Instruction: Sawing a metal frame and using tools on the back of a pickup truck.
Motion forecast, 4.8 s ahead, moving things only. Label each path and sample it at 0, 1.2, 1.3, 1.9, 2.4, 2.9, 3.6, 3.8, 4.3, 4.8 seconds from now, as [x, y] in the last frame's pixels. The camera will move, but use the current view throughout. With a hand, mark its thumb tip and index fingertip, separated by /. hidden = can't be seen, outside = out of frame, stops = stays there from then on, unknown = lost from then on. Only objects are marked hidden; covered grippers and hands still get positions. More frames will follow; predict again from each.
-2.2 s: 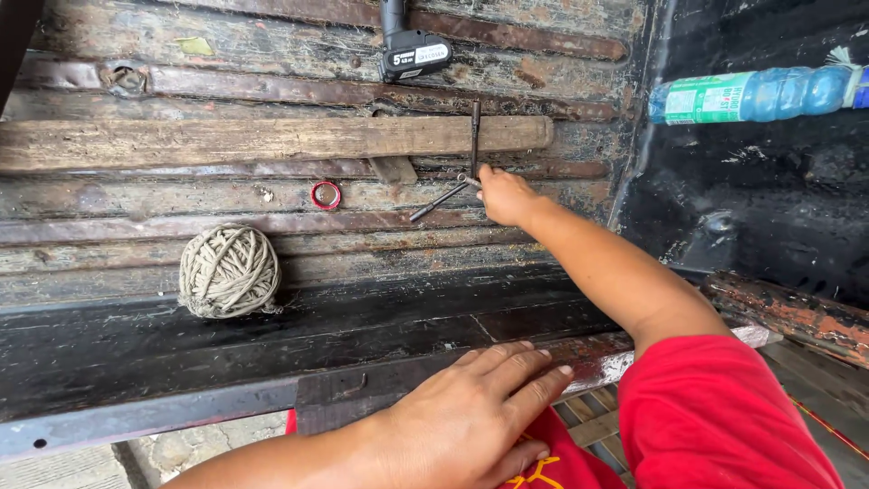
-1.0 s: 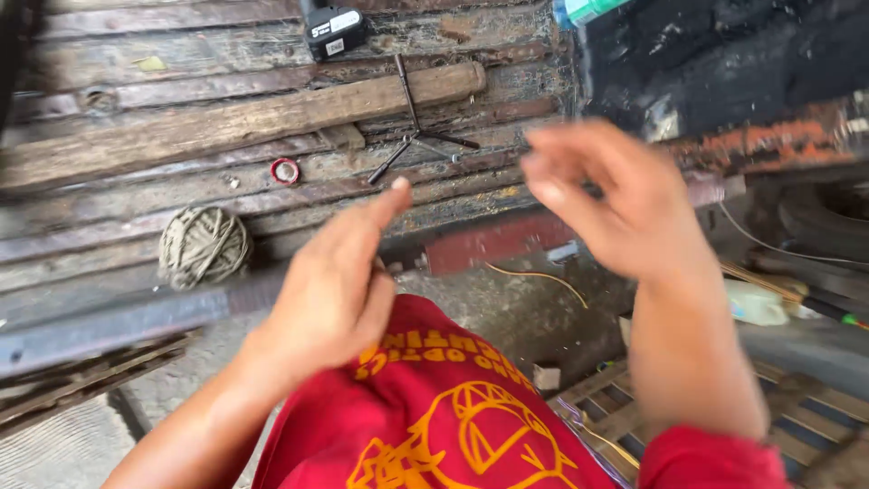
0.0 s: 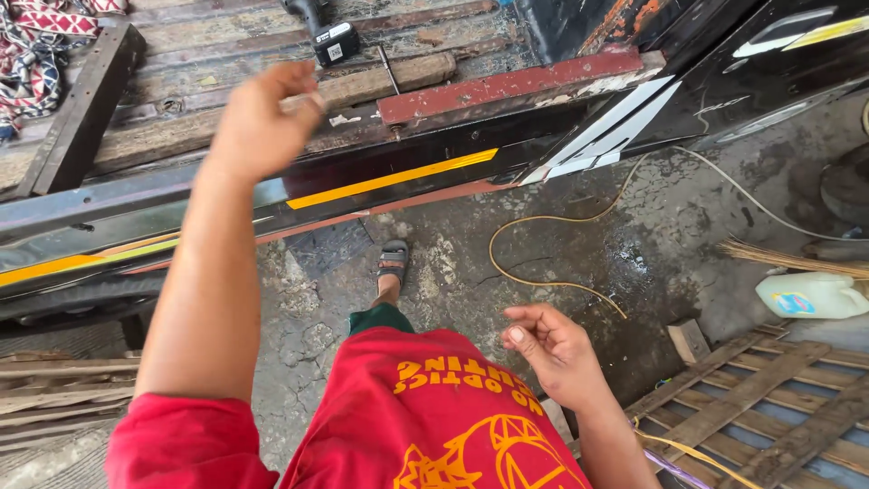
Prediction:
short dark wooden block: [319, 139] [295, 197] [317, 211] hidden hidden hidden hidden hidden hidden hidden
left hand: [317, 101]/[307, 69] [277, 151]/[284, 183] [303, 174]/[304, 205] [549, 398]/[576, 376] [747, 456]/[778, 437] [866, 420]/outside outside outside outside outside
right hand: [514, 334]/[508, 315] [485, 344]/[480, 329] [479, 339]/[474, 322] [552, 397]/[555, 391] [753, 469]/[748, 454] outside outside outside outside outside

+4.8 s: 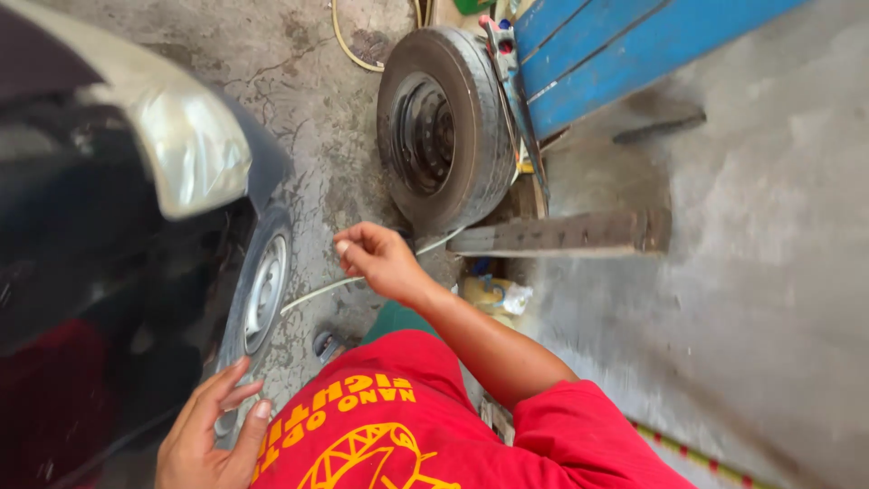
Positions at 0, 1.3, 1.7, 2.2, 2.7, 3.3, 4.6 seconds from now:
red and yellow hacksaw: [500, 68] [541, 66] [462, 44] [432, 83] [370, 138] outside hidden
blue handsaw with grey handle: [521, 115] [550, 80] [475, 51] [459, 126] [406, 133] [254, 423] hidden
left hand: [265, 404]/[244, 365] [382, 308]/[374, 288] [413, 282]/[412, 254] [416, 274]/[414, 260] [366, 263]/[354, 228] [286, 448]/[245, 456] outside
right hand: [340, 247]/[334, 243] [522, 93]/[542, 101] [451, 84]/[471, 82] [435, 89]/[454, 85] [416, 164]/[422, 150] [310, 358]/[300, 343] outside

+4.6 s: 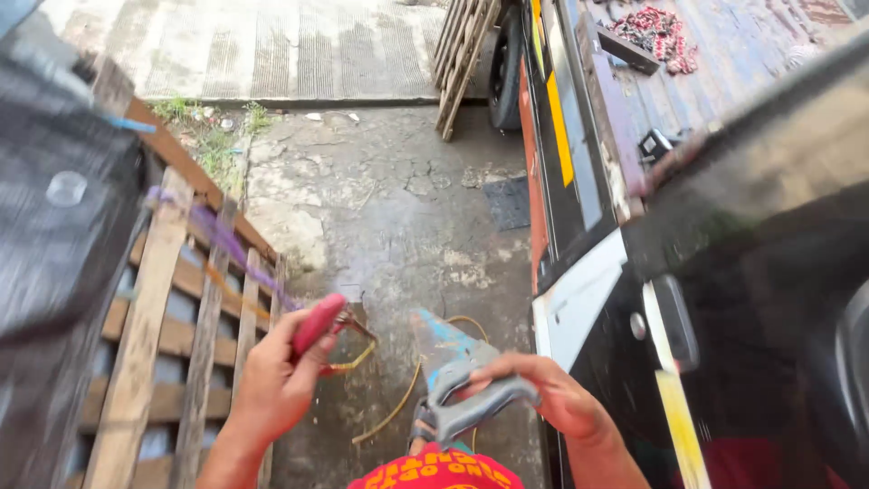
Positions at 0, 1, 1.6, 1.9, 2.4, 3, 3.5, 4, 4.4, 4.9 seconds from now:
red and yellow hacksaw: [339, 333] outside outside outside outside [767, 7] [757, 15] outside stops
blue handsaw with grey handle: [459, 367] outside outside [855, 45] [796, 94] [759, 41] [722, 12] [708, 10] outside outside
left hand: [333, 343]/[334, 309] outside outside outside [676, 37]/[692, 61] [666, 57]/[680, 81] [655, 63]/[675, 87] [722, 33]/[739, 45] outside outside
right hand: [557, 398]/[481, 370] [551, 66]/[555, 38] [685, 25]/[739, 15] [691, 36]/[730, 47] [665, 18]/[684, 48] outside outside outside/[614, 8] outside outside

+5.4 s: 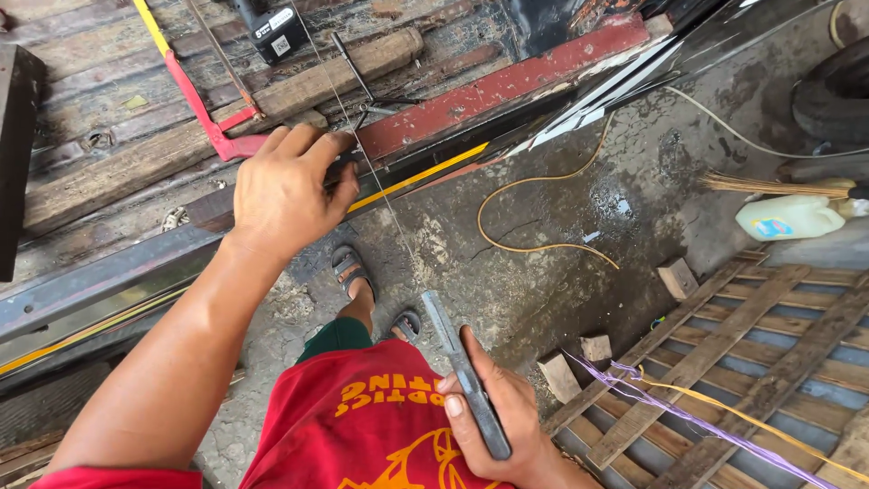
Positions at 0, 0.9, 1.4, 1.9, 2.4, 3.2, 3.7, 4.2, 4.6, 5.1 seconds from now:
blue handsaw with grey handle: [401, 238] [399, 212] [390, 218] [392, 212] [392, 211] [398, 214] [405, 213] [408, 217] [375, 195] [390, 196]
short dark wooden block: [278, 183] [264, 208] [270, 209] [273, 206] [266, 206] [254, 206] [256, 209] [257, 208] [268, 208] [258, 209]
left hand: [351, 167]/[348, 144] [360, 174]/[333, 153] [358, 172]/[332, 158] [359, 169]/[333, 153] [356, 169]/[331, 157] [356, 169]/[330, 158] [358, 172]/[331, 159] [358, 175]/[329, 166] [358, 176]/[330, 158] [358, 176]/[327, 157]
right hand: [451, 395]/[469, 332] [456, 364]/[467, 304] [442, 368]/[457, 310] [444, 364]/[456, 305] [450, 368]/[463, 311] [460, 378]/[470, 321] [460, 373]/[469, 319] [465, 381]/[474, 326] [427, 348]/[439, 293] [442, 351]/[456, 291]

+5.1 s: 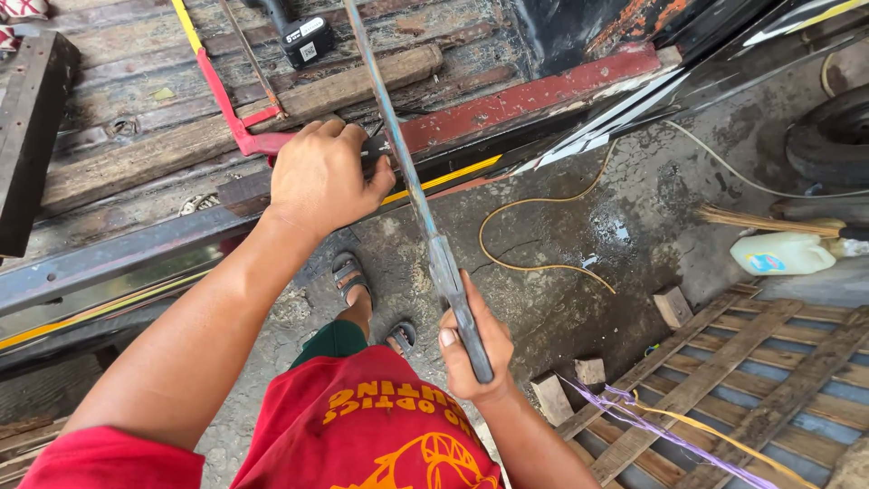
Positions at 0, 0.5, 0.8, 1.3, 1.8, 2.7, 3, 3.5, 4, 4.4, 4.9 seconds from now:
blue handsaw with grey handle: [413, 183] [410, 178] [420, 198] [419, 195] [419, 191] [414, 180] [407, 191] [415, 215] [426, 249] [420, 228] [409, 209]
left hand: [385, 163]/[358, 145] [385, 162]/[355, 154] [384, 163]/[354, 155] [383, 166]/[358, 155] [384, 164]/[357, 157] [385, 167]/[356, 154] [385, 180]/[351, 144] [379, 190]/[328, 148] stops
right hand: [450, 332]/[468, 275] [451, 326]/[465, 269] [461, 351]/[473, 300] [446, 347]/[461, 296] [448, 334]/[465, 280] [439, 319]/[458, 273] [422, 318]/[446, 264] [448, 372]/[464, 336] [461, 401]/[473, 360] [457, 386]/[476, 344] [438, 352]/[456, 308]

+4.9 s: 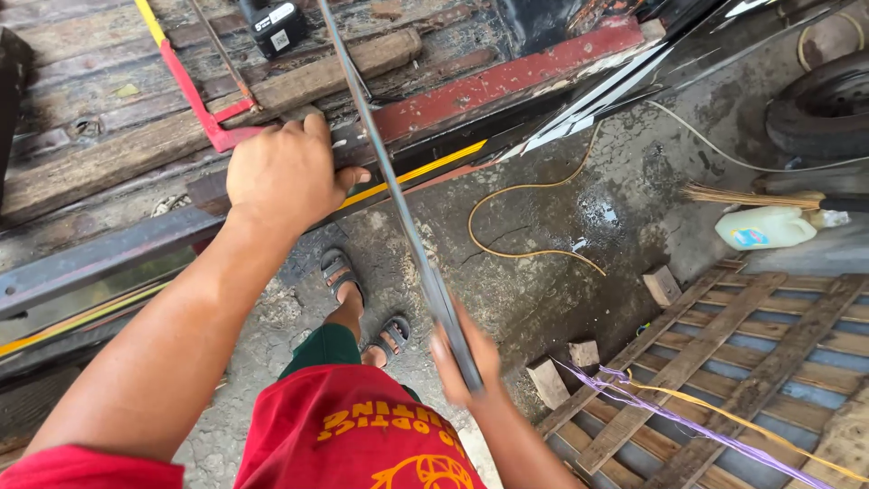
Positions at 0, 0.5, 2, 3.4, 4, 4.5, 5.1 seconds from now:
blue handsaw with grey handle: [398, 201] [388, 182] [388, 181] [430, 256] [433, 257] [428, 236] [423, 244]
right hand: [436, 343]/[451, 298] [427, 315]/[439, 268] [418, 302]/[430, 253] [477, 406]/[492, 367] [489, 420]/[504, 376] [477, 387]/[494, 347] [471, 393]/[485, 353]

